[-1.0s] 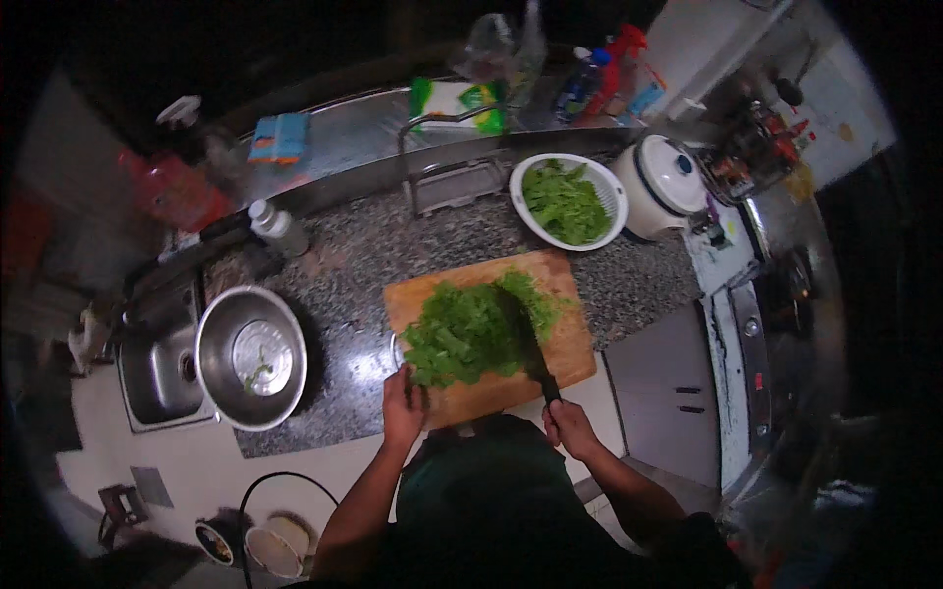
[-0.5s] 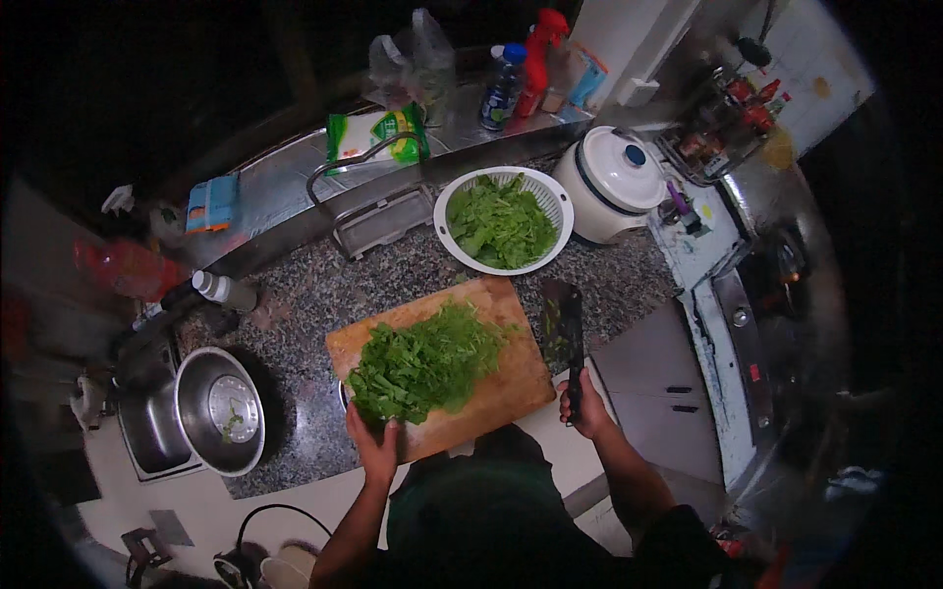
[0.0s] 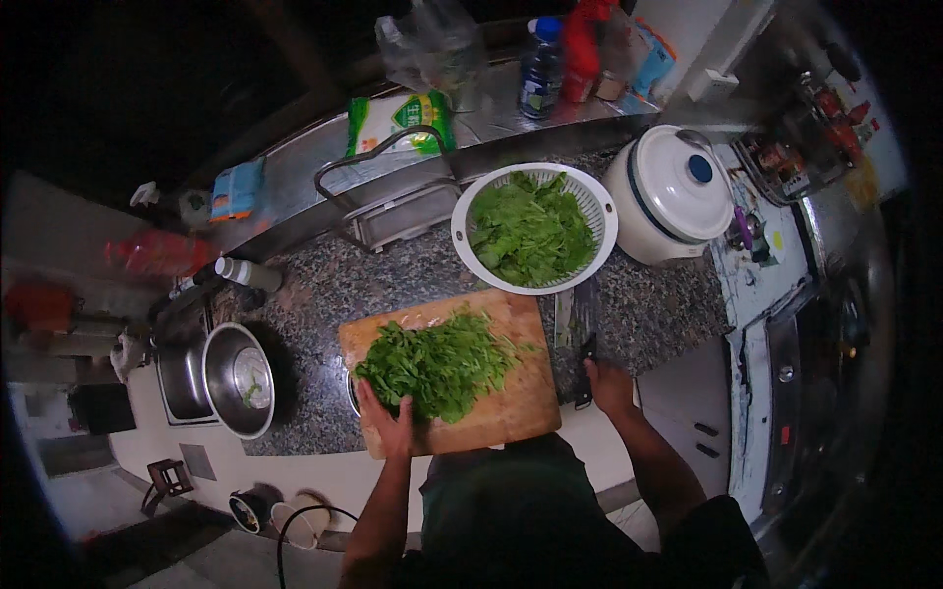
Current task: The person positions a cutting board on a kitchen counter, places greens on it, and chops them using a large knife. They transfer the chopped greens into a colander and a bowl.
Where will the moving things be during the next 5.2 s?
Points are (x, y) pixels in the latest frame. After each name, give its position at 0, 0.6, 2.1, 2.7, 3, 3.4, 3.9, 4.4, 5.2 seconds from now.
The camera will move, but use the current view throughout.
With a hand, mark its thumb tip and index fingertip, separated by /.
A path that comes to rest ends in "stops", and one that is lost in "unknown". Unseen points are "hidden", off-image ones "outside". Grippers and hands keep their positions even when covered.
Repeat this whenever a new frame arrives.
steel cleaver with black handle: (582, 331) (574, 334) (574, 334) (574, 334) (574, 334) (574, 334) (574, 334) (574, 334) (588, 358)
large pile of chopped greens: (435, 365) (435, 353) (523, 221) (530, 227) stops
left hand: (409, 400)/(362, 380) (436, 375)/(414, 354) (518, 219)/(502, 206) (387, 282)/(389, 272) (394, 333)/(393, 323) (463, 327)/(464, 311) (485, 338)/(480, 333) (401, 267)/(384, 253) (442, 345)/(433, 313)
right hand: (586, 366)/(596, 373) (439, 370)/(447, 340) (534, 209)/(541, 199) (605, 261)/(606, 254) (543, 231)/(549, 218) (513, 275)/(511, 273) (510, 331)/(519, 322) (601, 298)/(617, 294) (598, 399)/(605, 384)

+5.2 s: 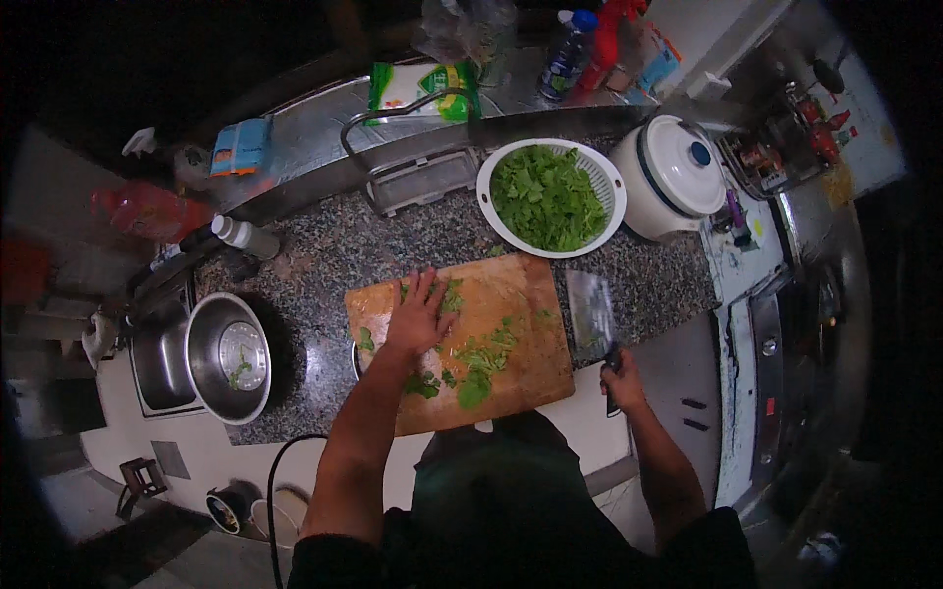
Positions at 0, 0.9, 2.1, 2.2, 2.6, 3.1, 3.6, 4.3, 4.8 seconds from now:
steel cleaver with black handle: (595, 327) (568, 327) (506, 366) (492, 360) (525, 323) (624, 240) (628, 249) (632, 225) (494, 338)
small bunch of chopped leaf scraps: (460, 350) (458, 353) (484, 361) (479, 353) (517, 309) (562, 189) hidden hidden hidden
left hand: (452, 314)/(444, 281) (416, 371)/(382, 324) (502, 386)/(477, 336) (500, 369)/(473, 331) (527, 313)/(516, 289) (584, 193)/(579, 174) (506, 141)/(508, 137) (564, 167)/(565, 133) (389, 136)/(399, 122)
right hand: (603, 369)/(607, 355) (576, 372)/(580, 357) (500, 418)/(520, 401) (485, 416)/(506, 397) (514, 384)/(534, 357) (615, 294)/(618, 286) (618, 302)/(622, 301) (626, 283)/(631, 283) (533, 371)/(528, 350)

